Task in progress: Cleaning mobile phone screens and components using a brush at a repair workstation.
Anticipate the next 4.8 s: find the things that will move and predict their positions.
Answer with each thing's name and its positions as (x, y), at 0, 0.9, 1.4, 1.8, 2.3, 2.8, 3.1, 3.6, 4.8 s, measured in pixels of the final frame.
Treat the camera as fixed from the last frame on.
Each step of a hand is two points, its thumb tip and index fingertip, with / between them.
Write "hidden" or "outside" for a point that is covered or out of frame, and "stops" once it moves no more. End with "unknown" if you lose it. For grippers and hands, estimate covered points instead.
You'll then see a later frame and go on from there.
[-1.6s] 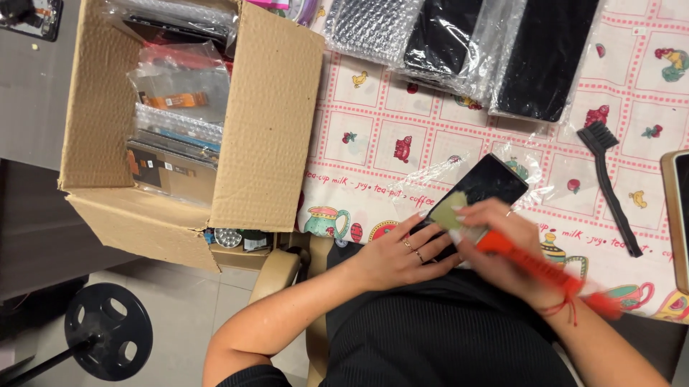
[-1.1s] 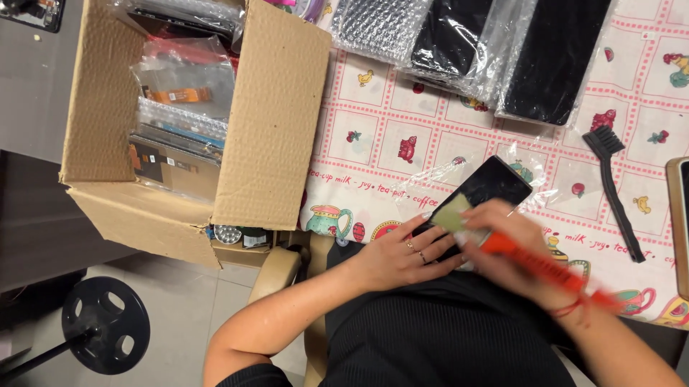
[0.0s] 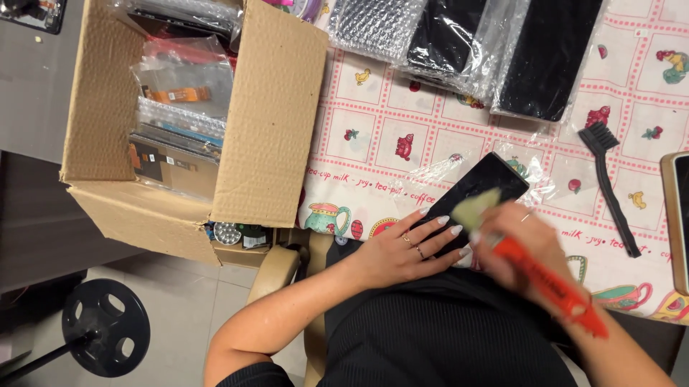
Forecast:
orange-handled paintbrush: (525, 261) (510, 292) (506, 297) (503, 292) (519, 239) (513, 222) (521, 222) (546, 207) (610, 213)
left hand: (442, 259)/(460, 253) (443, 256)/(458, 254) (446, 254)/(456, 253) (446, 255)/(456, 253) (440, 255)/(458, 253) (439, 255)/(459, 252) (438, 254)/(458, 252) (438, 253)/(458, 252) (452, 270)/(459, 254)
right hand: (481, 236)/(486, 228) (466, 256)/(473, 249) (467, 253)/(473, 252) (463, 248)/(466, 247) (481, 207)/(488, 201) (478, 192)/(481, 191) (482, 194)/(489, 188) (497, 189)/(502, 182) (549, 192)/(555, 192)

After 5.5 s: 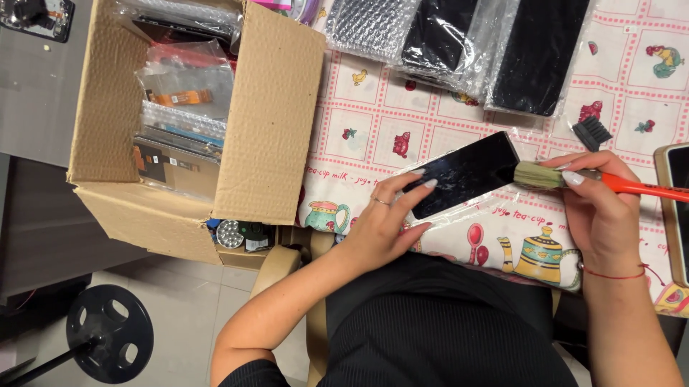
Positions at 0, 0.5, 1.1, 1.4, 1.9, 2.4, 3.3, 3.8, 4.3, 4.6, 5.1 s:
orange-handled paintbrush: (610, 184) (617, 180) (605, 175) (565, 186) (476, 262) (501, 229) (532, 244) (547, 237) (550, 241) (501, 284) (508, 284)
black phone screen panel: (459, 176) (466, 181) (472, 190) stops
clear plastic sleeve: (463, 178) (470, 184) (477, 191) (475, 189) (481, 183) (479, 185) (483, 187) stops
left hand: (430, 223)/(430, 187) (430, 231)/(422, 190) (416, 247)/(439, 240) (424, 249)/(440, 240) (428, 247)/(434, 240) (422, 247)/(437, 242) (425, 245)/(437, 241) (425, 244)/(433, 234) (420, 241)/(431, 233) stops
right hand: (572, 185)/(571, 172) (576, 173)/(583, 165) (564, 165)/(598, 147) (510, 183)/(558, 155) (435, 235)/(444, 214) (456, 220)/(463, 196) (485, 228)/(496, 222) (493, 219)/(509, 201) (494, 229)/(510, 215) (460, 262)/(465, 242) (464, 259)/(472, 237)

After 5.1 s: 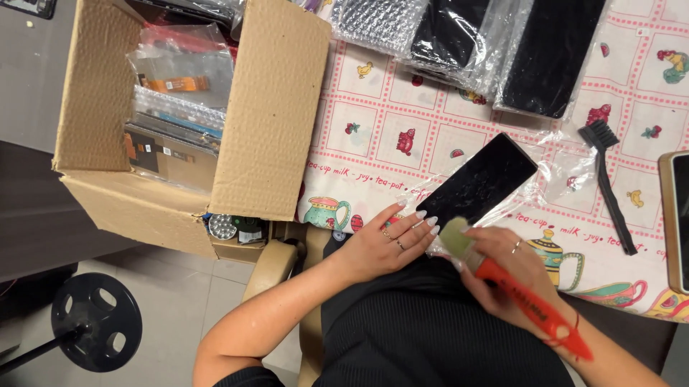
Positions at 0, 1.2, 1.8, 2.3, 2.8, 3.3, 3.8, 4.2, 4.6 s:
orange-handled paintbrush: (512, 286) (505, 296) (516, 279) (525, 260) (490, 278) (489, 254) (481, 255) (565, 187) (524, 228)
right hand: (468, 259)/(478, 238) (463, 265)/(469, 238) (470, 253)/(478, 226) (471, 241)/(476, 218) (442, 249)/(452, 232) (448, 227)/(455, 211) (442, 230)/(447, 215) (507, 167)/(525, 160) (469, 220)/(471, 194)

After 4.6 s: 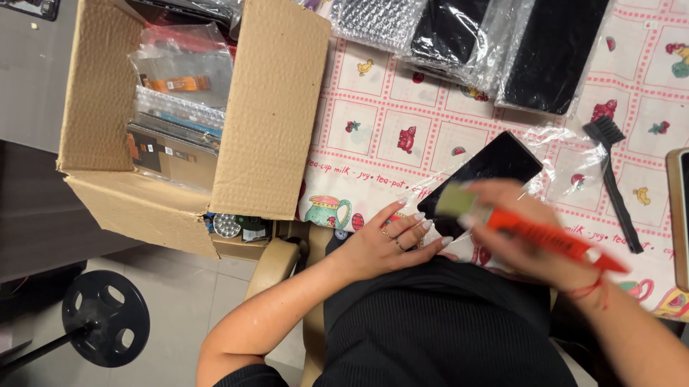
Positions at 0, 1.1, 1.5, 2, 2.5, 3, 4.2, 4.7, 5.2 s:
orange-handled paintbrush: (525, 229) (522, 222) (487, 265) (535, 230) (575, 223) (584, 230) (501, 299) (611, 218) (612, 215)
left hand: (427, 244)/(442, 241) (430, 243)/(440, 242) (424, 245)/(435, 246) (424, 241)/(440, 241) (429, 241)/(442, 241) (427, 240)/(443, 241) (425, 239)/(435, 229) stops
right hand: (470, 220)/(472, 194) (476, 197)/(491, 206) (446, 237)/(456, 229) (490, 200)/(504, 197) (518, 195)/(539, 192) (526, 205)/(545, 203) (464, 261)/(472, 248) (548, 192)/(574, 189) (546, 191)/(567, 191)

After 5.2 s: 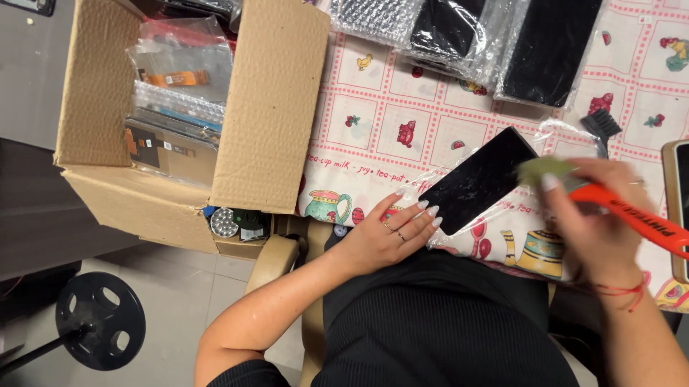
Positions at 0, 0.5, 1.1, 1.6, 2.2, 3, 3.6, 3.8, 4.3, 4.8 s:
orange-handled paintbrush: (610, 202) (552, 255) (535, 255) (510, 259) (497, 247) (473, 254) (508, 237) (521, 245) (508, 274) (612, 215)
left hand: (424, 230)/(435, 224) (431, 232)/(438, 223) (431, 233)/(438, 226) (434, 239)/(441, 233) (433, 237)/(440, 233) (431, 237)/(435, 235) (431, 237)/(439, 232) (432, 237)/(440, 232) (432, 238)/(441, 233) (438, 249)/(449, 229)
right hand: (545, 180)/(566, 179) (493, 228)/(509, 214) (491, 221)/(508, 213) (456, 233)/(467, 224) (450, 218)/(463, 209) (430, 225)/(437, 214) (464, 211)/(474, 199) (463, 225)/(471, 210) (461, 250)/(470, 236) (552, 185)/(569, 180)

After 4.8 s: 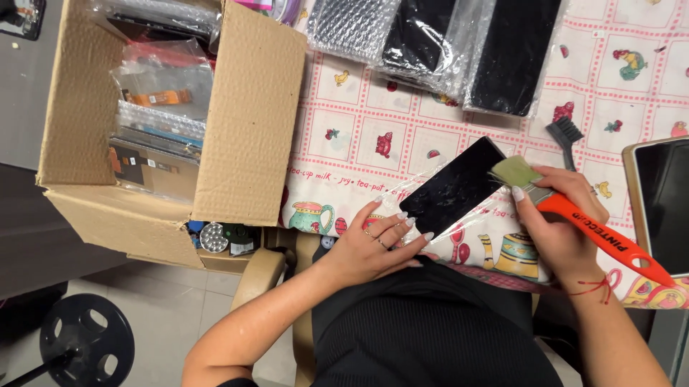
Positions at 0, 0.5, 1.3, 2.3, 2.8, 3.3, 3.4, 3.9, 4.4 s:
orange-handled paintbrush: (578, 218) (599, 217) (614, 206) (620, 211) (627, 225) (556, 269) (582, 259) (513, 301) (605, 242)
black phone screen panel: (458, 189) (464, 189) (462, 186) (473, 186) stops
left hand: (419, 256)/(428, 236) (447, 231)/(448, 193) (444, 231)/(466, 208) (437, 209)/(442, 200) (433, 218)/(440, 203) stops
right hand: (522, 191)/(538, 186) (532, 189)/(550, 184) (551, 184)/(570, 178) (555, 183)/(582, 175) (565, 194)/(606, 183) (492, 237)/(519, 216) (521, 217)/(538, 218) (454, 264)/(472, 244) (542, 199)/(564, 189)

